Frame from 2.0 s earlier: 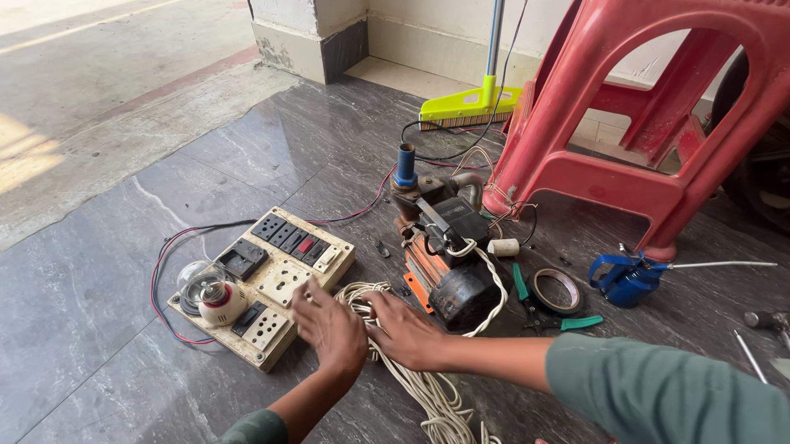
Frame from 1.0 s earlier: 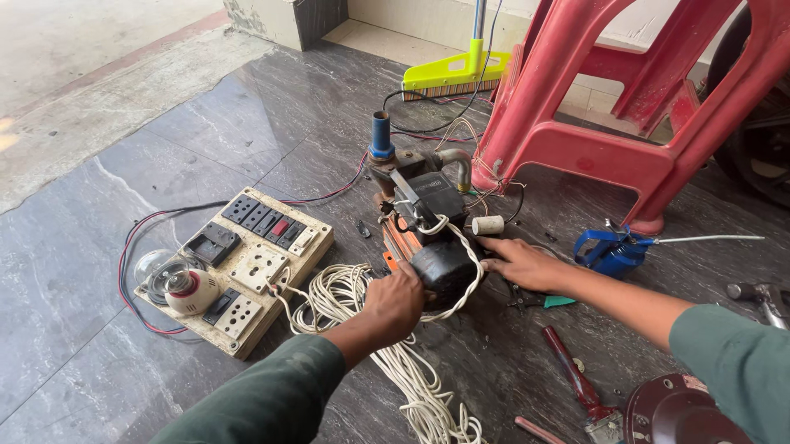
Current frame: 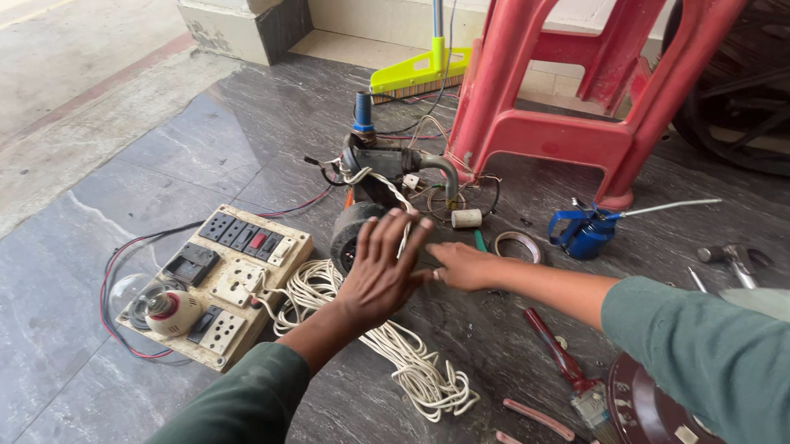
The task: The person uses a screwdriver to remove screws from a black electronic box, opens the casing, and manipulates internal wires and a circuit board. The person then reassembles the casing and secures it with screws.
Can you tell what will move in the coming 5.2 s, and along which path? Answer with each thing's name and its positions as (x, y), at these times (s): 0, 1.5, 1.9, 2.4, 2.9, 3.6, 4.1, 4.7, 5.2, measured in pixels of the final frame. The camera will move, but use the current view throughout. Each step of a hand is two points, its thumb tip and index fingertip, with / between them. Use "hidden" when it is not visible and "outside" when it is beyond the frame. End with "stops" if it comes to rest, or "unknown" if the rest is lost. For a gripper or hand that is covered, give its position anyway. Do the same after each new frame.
left hand: (427, 276)/(421, 223) (724, 440)/(737, 422) outside outside outside outside outside outside outside
right hand: (434, 276)/(431, 253) outside outside outside outside outside outside outside outside

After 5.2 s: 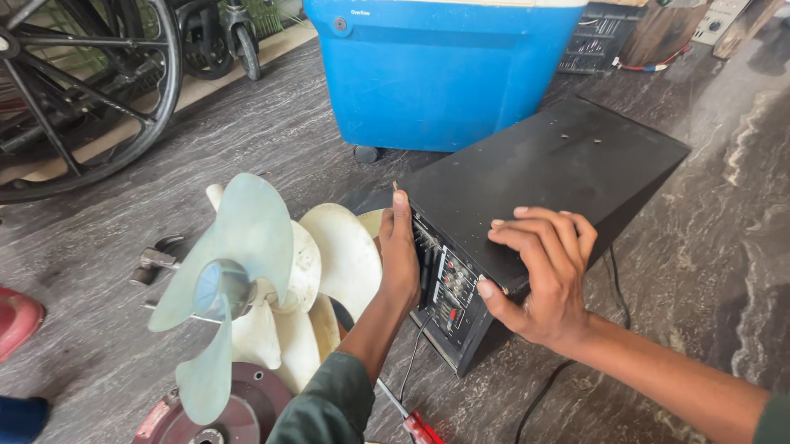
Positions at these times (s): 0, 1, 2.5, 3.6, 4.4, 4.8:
red-handled screwdriver: (412, 423) (412, 423) hidden (545, 114) outside (637, 2)
black electronic box with power cord: (531, 216) (528, 229) (492, 242) (486, 226) (489, 241) (487, 250)
left hand: (394, 195)/(414, 201) (558, 145)/(456, 61) (507, 160)/(510, 123) (488, 163)/(507, 97) (486, 170)/(526, 148) (536, 157)/(545, 154)
right hand: (481, 277)/(496, 234) (656, 45)/(589, 71) (387, 420)/(387, 403) (563, 119)/(557, 83) outside outside

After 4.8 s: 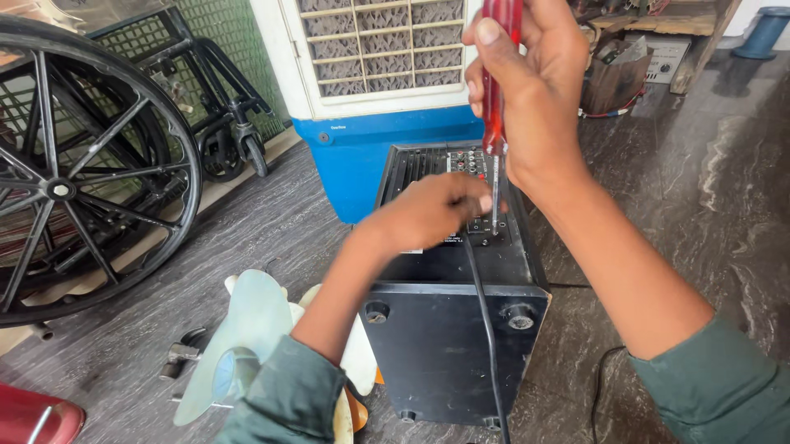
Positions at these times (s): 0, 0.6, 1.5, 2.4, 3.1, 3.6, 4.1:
red-handled screwdriver: (494, 111) (499, 129) (506, 128) (501, 135) (504, 130) (510, 138) (493, 141)
black electronic box with power cord: (454, 290) (450, 296) (449, 297) (465, 302) (447, 308) stops
left hand: (482, 209)/(492, 206) (471, 240)/(483, 240) (471, 243)/(483, 248) (488, 253)/(495, 256) (494, 208)/(502, 205) (501, 208)/(498, 226) (509, 211)/(495, 225)
right hand: (482, 28)/(484, 11) (504, 26)/(506, 20) (542, 8)/(513, 23) outside/(475, 30) outside/(494, 30) outside/(499, 33) outside/(461, 50)

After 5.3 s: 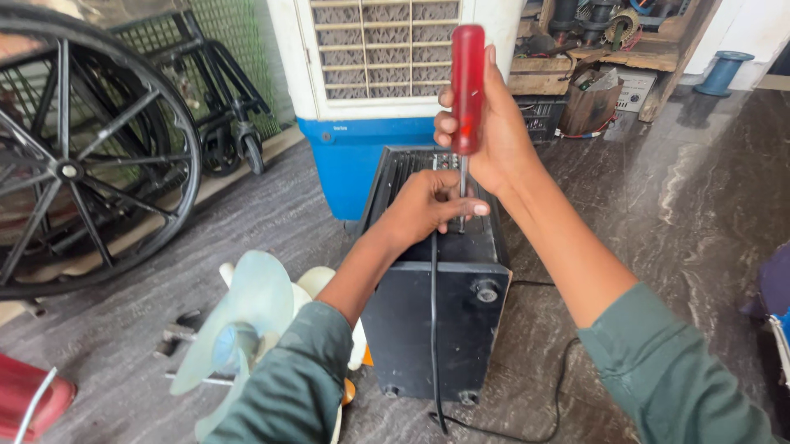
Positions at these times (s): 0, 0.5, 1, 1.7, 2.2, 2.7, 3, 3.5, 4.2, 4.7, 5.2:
red-handled screwdriver: (465, 123) (465, 124) (477, 127) (451, 120) (464, 121) (460, 120) (440, 123) (456, 119) (439, 122) (439, 119) (482, 91)
black electronic box with power cord: (434, 271) (434, 271) (434, 271) (434, 271) (434, 271) (434, 271) (434, 271) (434, 271) (434, 271) (434, 271) (409, 268)
left hand: (484, 208)/(473, 209) (468, 180)/(471, 207) (480, 189)/(475, 213) (460, 197)/(458, 209) (453, 193)/(453, 202) (443, 192)/(445, 204) (440, 206)/(448, 206) (452, 219)/(439, 207) (444, 207)/(447, 207) (455, 211)/(444, 213) (389, 177)/(376, 175)
right hand: (497, 53)/(456, 73) (477, 89)/(456, 112) (513, 93)/(463, 113) (476, 97)/(438, 132) (495, 96)/(447, 117) (488, 98)/(440, 120) (470, 95)/(416, 128) (455, 127)/(436, 120) (469, 120)/(421, 142) (477, 118)/(427, 139) (496, 85)/(467, 125)

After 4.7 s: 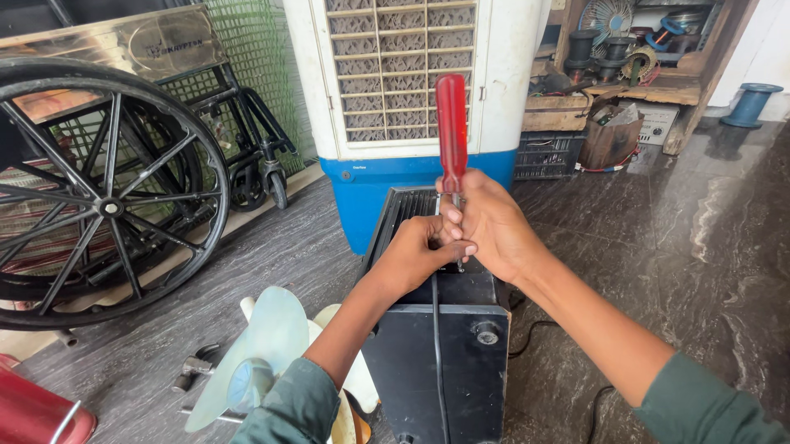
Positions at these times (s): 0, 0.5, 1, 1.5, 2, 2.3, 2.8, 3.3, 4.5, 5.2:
red-handled screwdriver: (454, 163) (496, 136) (483, 205) (508, 220) (535, 224) (574, 242) (575, 304) (553, 329) (552, 340) (577, 377)
black electronic box with power cord: (434, 316) (427, 306) (439, 315) (466, 312) (479, 298) (502, 306) (473, 329) (449, 291) stops
left hand: (472, 250)/(461, 251) (407, 215)/(395, 213) (407, 223)/(380, 237) (413, 215)/(410, 211) (416, 207)/(422, 210) (423, 208)/(425, 196) (470, 244)/(465, 228) (474, 346)/(464, 326) (576, 349)/(566, 346) (534, 311)/(554, 320)
right hand: (491, 162)/(443, 181) (508, 131)/(482, 167) (463, 229)/(486, 231) (492, 249)/(506, 255) (520, 250)/(510, 247) (551, 272)/(545, 255) (565, 322)/(574, 290) (544, 342)/(542, 336) (590, 350)/(583, 359) (590, 410)/(570, 400)

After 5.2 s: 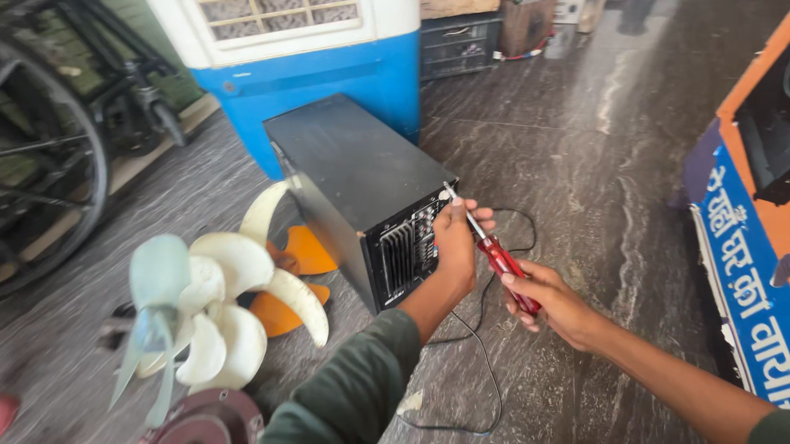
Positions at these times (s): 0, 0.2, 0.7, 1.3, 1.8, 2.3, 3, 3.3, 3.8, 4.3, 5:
red-handled screwdriver: (495, 254) (465, 280) (439, 276) (443, 275) (445, 271) (427, 280) (441, 281) (444, 274) (442, 277) (438, 277) (439, 295)
left hand: (455, 202)/(474, 207) (422, 226)/(447, 239) (405, 239)/(424, 242) (402, 232)/(411, 228) (397, 228)/(407, 220) (385, 241)/(401, 236) (401, 236)/(412, 233) (401, 234)/(418, 234) (396, 230)/(414, 236) (387, 221)/(410, 231) (397, 227)/(410, 240)
right hand: (504, 280)/(490, 276) (470, 306)/(459, 291) (462, 292)/(457, 308) (456, 290)/(468, 314) (458, 284)/(455, 304) (440, 300)/(454, 317) (449, 299)/(445, 311) (453, 293)/(462, 312) (458, 290)/(449, 309) (456, 276)/(441, 304) (448, 280)/(437, 314)

